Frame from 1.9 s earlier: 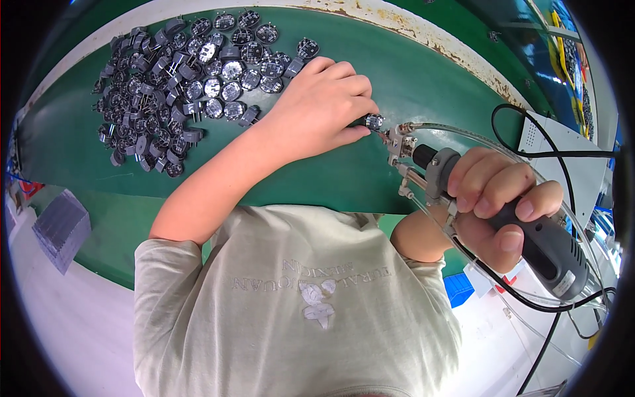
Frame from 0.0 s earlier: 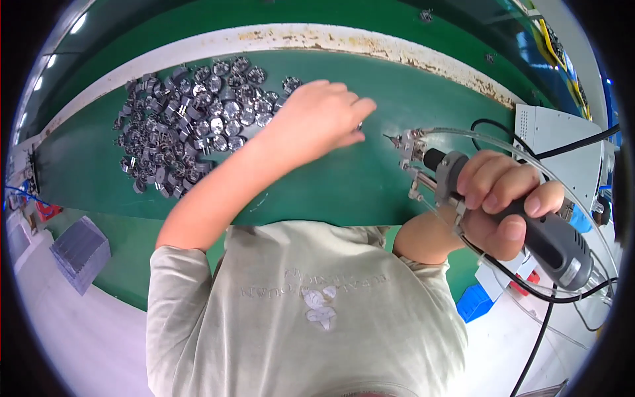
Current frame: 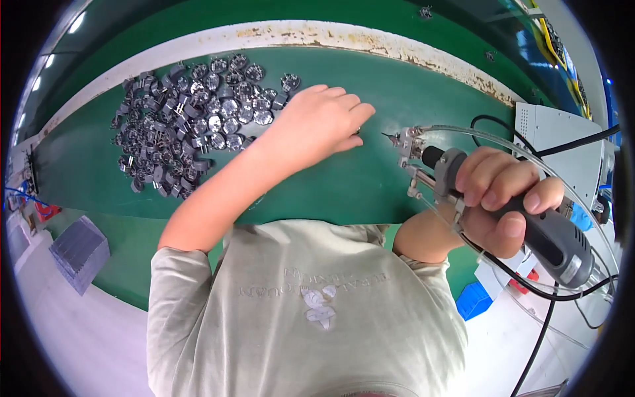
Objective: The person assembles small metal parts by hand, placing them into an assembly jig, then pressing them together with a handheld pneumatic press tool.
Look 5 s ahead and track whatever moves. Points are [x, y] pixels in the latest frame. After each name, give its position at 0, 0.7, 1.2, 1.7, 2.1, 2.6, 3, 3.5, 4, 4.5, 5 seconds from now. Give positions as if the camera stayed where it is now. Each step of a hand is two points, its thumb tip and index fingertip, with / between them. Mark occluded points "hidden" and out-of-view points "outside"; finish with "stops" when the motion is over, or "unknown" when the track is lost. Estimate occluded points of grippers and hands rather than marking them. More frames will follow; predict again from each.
gray handheld pneumatic tool with hoses: [504, 202] [469, 183] [462, 177] [477, 205] [471, 204] [459, 196] [444, 188] [506, 248] [502, 208] [483, 193] [473, 189]
small round dark plug part: [356, 130] [343, 129] [338, 129] [331, 139] [329, 141] [331, 138] [328, 135] [284, 65] [113, 53] stops
small round dark plug part: hidden hidden hidden hidden hidden hidden hidden outside outside [358, 138] [357, 138]
left hand: [354, 141]/[366, 113] [347, 144]/[354, 127] [349, 144]/[354, 128] [351, 145]/[356, 128] [348, 142]/[357, 125] [347, 144]/[356, 126] [348, 142]/[357, 125] [303, 75]/[306, 55] outside [352, 147]/[358, 127] [352, 147]/[357, 130]
right hand: [512, 234]/[532, 204] [482, 221]/[510, 178] [482, 215]/[498, 177] [486, 253]/[509, 200] [489, 235]/[505, 198] [475, 228]/[491, 192] [434, 207]/[454, 186] [508, 308]/[530, 254] [492, 231]/[517, 194] [492, 217]/[518, 186] [488, 216]/[509, 182]

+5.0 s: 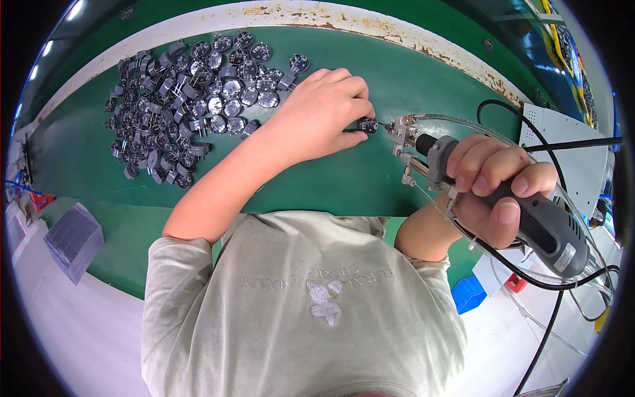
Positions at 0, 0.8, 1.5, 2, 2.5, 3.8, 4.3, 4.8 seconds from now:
gray handheld pneumatic tool with hoses: [492, 190] [505, 217] [482, 199] [474, 197] [510, 247] [497, 194] [490, 187] [498, 214]
small round dark plug part: [368, 125] [362, 130] [362, 130] [359, 129] [351, 132] [100, 29] stops
small round dark plug part: outside outside outside outside outside [369, 127] stops
left hand: [359, 134]/[365, 116] [360, 135]/[366, 116] [356, 132]/[367, 115] [357, 132]/[366, 118] [349, 123]/[358, 110] [359, 133]/[366, 115] stops
right hand: [507, 220]/[527, 186] [517, 260]/[536, 213] [493, 230]/[511, 195] [467, 224]/[495, 193] [511, 306]/[533, 249] [508, 228]/[521, 187] [503, 217]/[516, 183] [511, 259]/[525, 208]

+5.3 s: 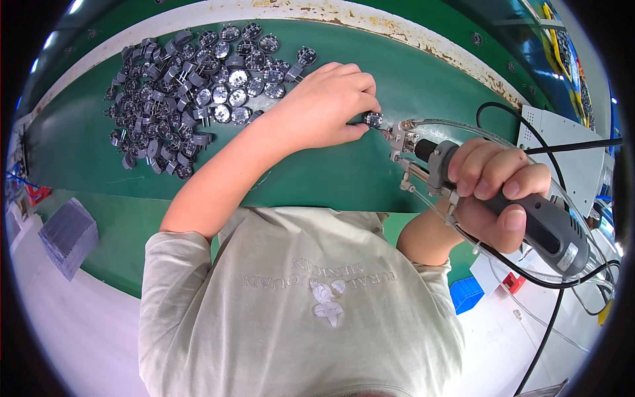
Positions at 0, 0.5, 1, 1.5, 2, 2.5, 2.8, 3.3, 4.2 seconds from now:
gray handheld pneumatic tool with hoses: [493, 192] [488, 190] [484, 184] [522, 208] [528, 195] [523, 210] [511, 200] [503, 193] [499, 186]
small round dark plug part: [373, 119] [373, 120] [372, 120] outside outside stops
small round dark plug part: hidden hidden hidden outside [393, 2] hidden hidden hidden hidden
small round dark plug part: hidden hidden [458, 15] [458, 15] [458, 15] [410, 45] [362, 78] [379, 120] [376, 122]
left hand: [362, 126]/[372, 110] [362, 127]/[373, 111] [362, 126]/[371, 111] outside [398, 6]/outside [378, 51]/[388, 38] [336, 88]/[344, 71] [361, 128]/[369, 110] [361, 129]/[369, 115]
right hand: [509, 225]/[517, 190] [500, 225]/[510, 187] [455, 194]/[473, 166] [529, 252]/[534, 197] [521, 228]/[531, 186] [521, 249]/[534, 202] [513, 243]/[524, 194] [507, 225]/[523, 190] [510, 213]/[520, 182]

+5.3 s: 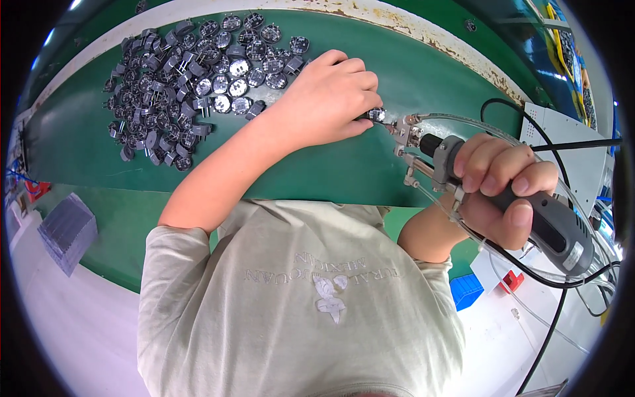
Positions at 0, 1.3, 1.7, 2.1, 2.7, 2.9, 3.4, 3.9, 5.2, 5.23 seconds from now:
gray handheld pneumatic tool with hoses: [500, 189] [531, 234] [524, 204] [521, 196] [508, 178] [506, 178] [503, 165] [506, 198] [507, 208] [507, 209]
small round dark plug part: [376, 114] [353, 21] outside outside stops
small round dark plug part: [523, 42] [523, 42] outside [388, 113] [382, 114] stops
left hand: [364, 120]/[371, 105] [335, 27]/[338, 10] outside [367, 120]/[378, 103] [372, 123]/[377, 106] [372, 123]/[377, 107] [372, 123]/[377, 107] [366, 122]/[377, 106] [372, 128]/[369, 120] [372, 128]/[369, 120]
right hand: [517, 220]/[527, 188] [537, 290]/[553, 238] [528, 245]/[539, 201] [533, 234]/[543, 198] [517, 203]/[527, 178] [513, 204]/[526, 177] [493, 165]/[502, 146] [522, 235]/[531, 199] [527, 256]/[530, 217] [527, 256]/[530, 217]

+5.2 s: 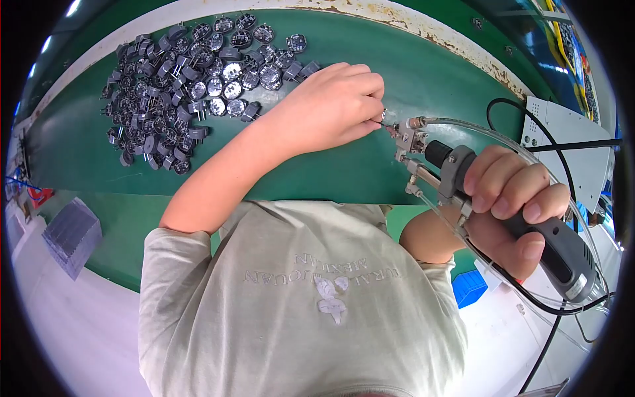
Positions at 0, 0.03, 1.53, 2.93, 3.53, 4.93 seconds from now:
gray handheld pneumatic tool with hoses: [508, 208] [508, 208] [490, 182] [523, 204] [506, 178] [507, 202]
small round dark plug part: [380, 115] [380, 115] [375, 105] [102, 3] stops
left hand: [369, 126]/[366, 117] [369, 126]/[365, 117] [363, 119]/[372, 105] [368, 119]/[391, 92] [362, 120]/[369, 104] [361, 119]/[369, 104]
right hand: [529, 258]/[532, 218] [529, 258]/[532, 217] [507, 225]/[512, 186] [536, 252]/[545, 201] [520, 205]/[530, 175] [523, 240]/[537, 200]

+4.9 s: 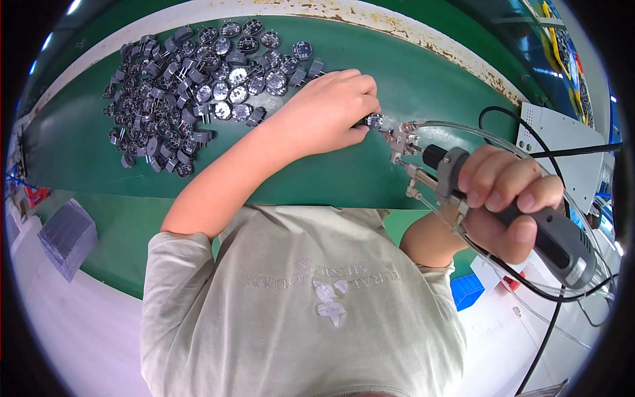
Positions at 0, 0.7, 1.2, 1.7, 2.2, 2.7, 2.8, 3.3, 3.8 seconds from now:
gray handheld pneumatic tool with hoses: [503, 203] [511, 211] [531, 202] [542, 212] [538, 219] [540, 220] [540, 221] [540, 221] [555, 224]
small round dark plug part: outside outside outside outside hidden hidden hidden hidden [380, 77]
small round dark plug part: outside outside outside outside outside [408, 60] [406, 62] [401, 73] [393, 74]
left hand: [362, 126]/[370, 111] [359, 126]/[368, 111] [349, 86]/[366, 61] outside outside [394, 61]/[407, 53] [392, 63]/[405, 55] [390, 78]/[407, 66] [359, 87]/[382, 61]
right hand: [519, 238]/[531, 202] [530, 243]/[536, 212] [541, 213]/[550, 199] [560, 244]/[578, 214] [557, 248]/[574, 223] [561, 254]/[577, 227] [561, 252]/[576, 228] [558, 243]/[575, 225] [579, 254]/[589, 227]

